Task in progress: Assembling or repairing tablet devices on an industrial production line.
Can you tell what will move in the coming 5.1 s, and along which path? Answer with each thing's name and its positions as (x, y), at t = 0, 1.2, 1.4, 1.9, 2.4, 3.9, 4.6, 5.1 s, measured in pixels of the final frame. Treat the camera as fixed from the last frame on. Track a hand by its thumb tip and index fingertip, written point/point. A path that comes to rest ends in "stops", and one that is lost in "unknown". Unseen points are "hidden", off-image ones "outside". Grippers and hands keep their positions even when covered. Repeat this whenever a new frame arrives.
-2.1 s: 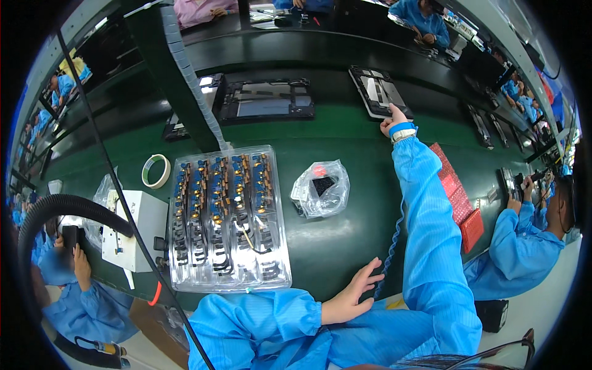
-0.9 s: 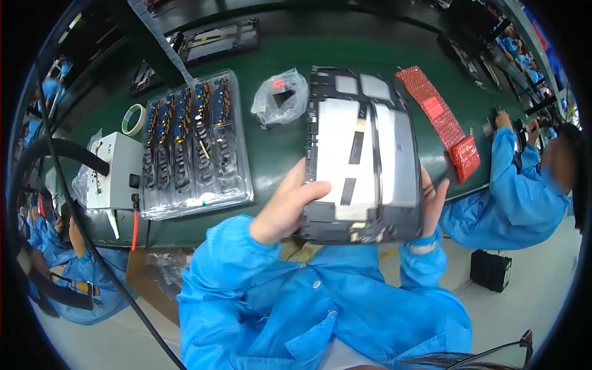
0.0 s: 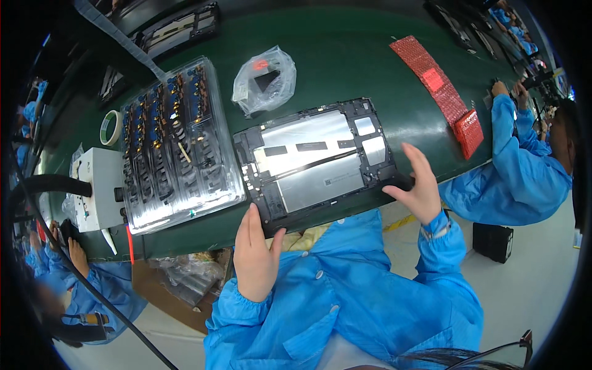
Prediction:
black tweezers: hidden (299, 65) (299, 66) (299, 69) (334, 70) (297, 212) (352, 88) (351, 103)
left hand: (278, 230)/(256, 205) (307, 124)/(288, 110) (307, 130)/(290, 111) (306, 130)/(289, 109) (294, 120)/(278, 96) (213, 241)/(219, 216) (309, 131)/(302, 114) (310, 139)/(306, 111)
right hand: (386, 187)/(398, 151) (285, 77)/(281, 68) unknown

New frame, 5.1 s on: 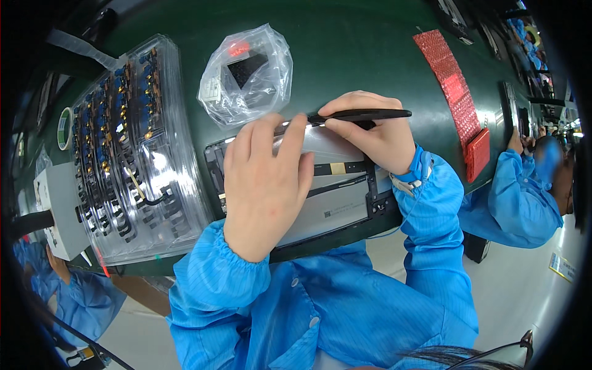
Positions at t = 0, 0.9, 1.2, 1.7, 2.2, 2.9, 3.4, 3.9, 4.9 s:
black tweezers: (361, 115) (366, 112) (406, 85) (405, 75) (416, 79) (404, 128) (368, 161) (355, 176) (407, 131)
flex cable with small circuit board: (136, 183) (136, 183) (136, 183) (144, 160) (93, 155) (389, 78) (320, 96) (330, 111) (359, 157)
left hand: (299, 157)/(297, 121) (297, 156)/(287, 115) (301, 196)/(295, 164) (119, 125)/(116, 113) (57, 159)/(59, 149) (338, 141)/(331, 118) (308, 144)/(309, 123) (302, 160)/(308, 133) (155, 295)/(154, 293)
right hand: (333, 124)/(324, 111) (340, 121)/(330, 110) (385, 86)/(371, 96) (387, 73)/(372, 82) (399, 76)/(388, 79) (358, 108)/(345, 94) (321, 146)/(315, 128) (328, 150)/(317, 135) (357, 115)/(339, 104)

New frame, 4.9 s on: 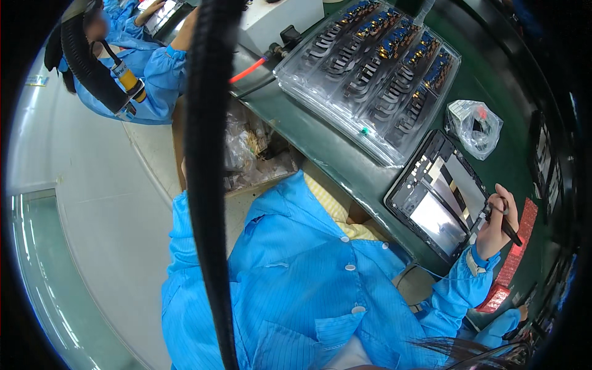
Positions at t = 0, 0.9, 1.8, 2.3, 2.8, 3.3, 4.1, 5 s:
black tweezers: (507, 227) (489, 223) (496, 238) (492, 236) (497, 242) (507, 228) (522, 245) (457, 207)
flex cable with small circuit board: (481, 218) (491, 194) (484, 208) (483, 206) (477, 213) (478, 207) (512, 220) (487, 210)
left hand: (215, 147)/(214, 145) (495, 174)/(508, 157) (487, 188)/(496, 182) (486, 187)/(497, 183) (461, 194)/(477, 193) (332, 115)/(342, 111) (361, 139)/(376, 134) (463, 178)/(493, 165)
right hand: (496, 199)/(495, 187) (473, 206)/(471, 194) (485, 203)/(493, 199) (483, 200)/(493, 195) (484, 210)/(491, 208) (497, 200)/(500, 198) (517, 212)/(522, 206) (470, 197)/(474, 187)

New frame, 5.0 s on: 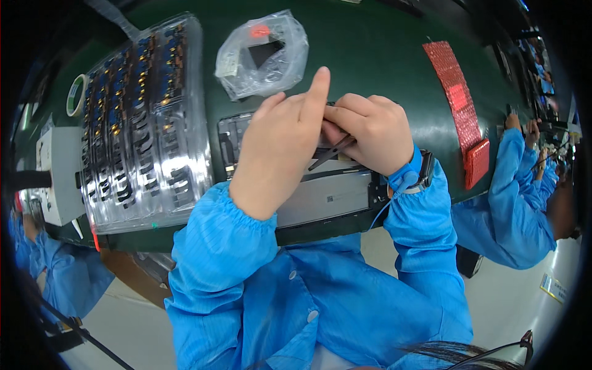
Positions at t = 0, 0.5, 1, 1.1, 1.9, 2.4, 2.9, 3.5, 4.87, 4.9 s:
open tablet chassis: (310, 176) (310, 176) (310, 176) (310, 176) (310, 176) (310, 176) (310, 164) (315, 174) (318, 167) (317, 166)
black tweezers: (333, 152) (401, 131) (406, 122) (405, 121) (399, 119) (420, 116) (347, 136) (351, 145) (358, 125) (353, 125)
flex cable with small circuit board: (369, 124) (352, 128) (353, 123) (354, 123) (352, 122) (357, 115) (328, 116) (336, 134) hidden hidden
left hand: (306, 123)/(324, 75) (305, 144)/(328, 100) (298, 149)/(321, 120) (299, 150)/(318, 121) (316, 150)/(332, 128) (349, 170)/(357, 124) (316, 268)/(336, 242) (319, 238)/(335, 223) (364, 211)/(372, 191) (358, 208)/(366, 187)
right hand: (340, 123)/(333, 111) (393, 136)/(397, 119) (393, 122)/(396, 108) (392, 122)/(395, 108) (389, 122)/(393, 107) (401, 102)/(408, 90) (356, 120)/(333, 103) (360, 139)/(339, 125) (376, 127)/(347, 101) (369, 127)/(339, 101)

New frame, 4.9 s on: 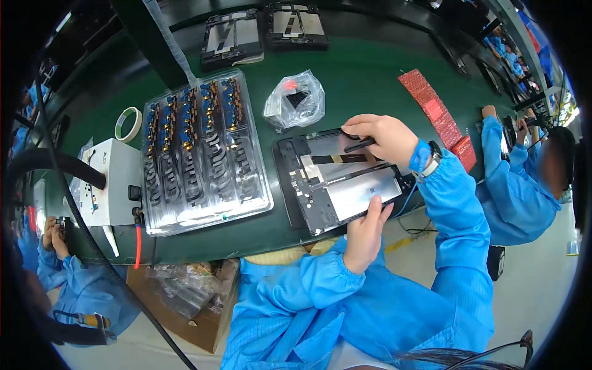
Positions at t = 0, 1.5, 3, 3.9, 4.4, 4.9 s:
open tablet chassis: (339, 179) (364, 38) (317, 35) stops
black tweezers: (360, 144) (425, 49) (374, 66) (354, 100) (364, 92) (237, 43)
left hand: (375, 199)/(378, 186) (376, 202)/(383, 198) (374, 257)/(389, 248) (355, 254)/(370, 245) (362, 253)/(371, 247) (359, 247)/(382, 235)
right hand: (371, 143)/(348, 129) (408, 44)/(411, 52) (346, 77)/(349, 72) (339, 94)/(337, 88) (350, 90)/(344, 84) (237, 59)/(243, 37)

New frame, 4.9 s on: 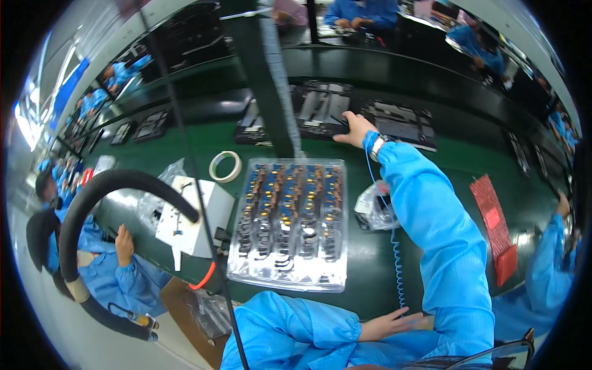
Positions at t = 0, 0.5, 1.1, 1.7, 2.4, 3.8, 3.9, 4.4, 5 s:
open tablet chassis: (324, 109) (317, 97) (449, 107) (452, 271) (416, 272) (390, 265) stops
black tweezers: (340, 121) hidden hidden hidden (463, 285) (405, 195) (408, 194) (408, 189) (408, 180)
left hand: (393, 329)/(416, 323) (406, 317)/(427, 318) (396, 336)/(408, 331) (379, 342)/(397, 330) (370, 322)/(374, 299) (395, 339)/(413, 333) (397, 339)/(415, 332) (398, 340)/(416, 332) (405, 334)/(422, 327)
right hand: (338, 137)/(346, 115) (345, 120)/(338, 102) (480, 133)/(480, 107) (431, 310)/(433, 299) (452, 285)/(461, 272) (396, 197)/(394, 187) (397, 196)/(395, 187) (395, 193)/(395, 184) (396, 184)/(396, 178)

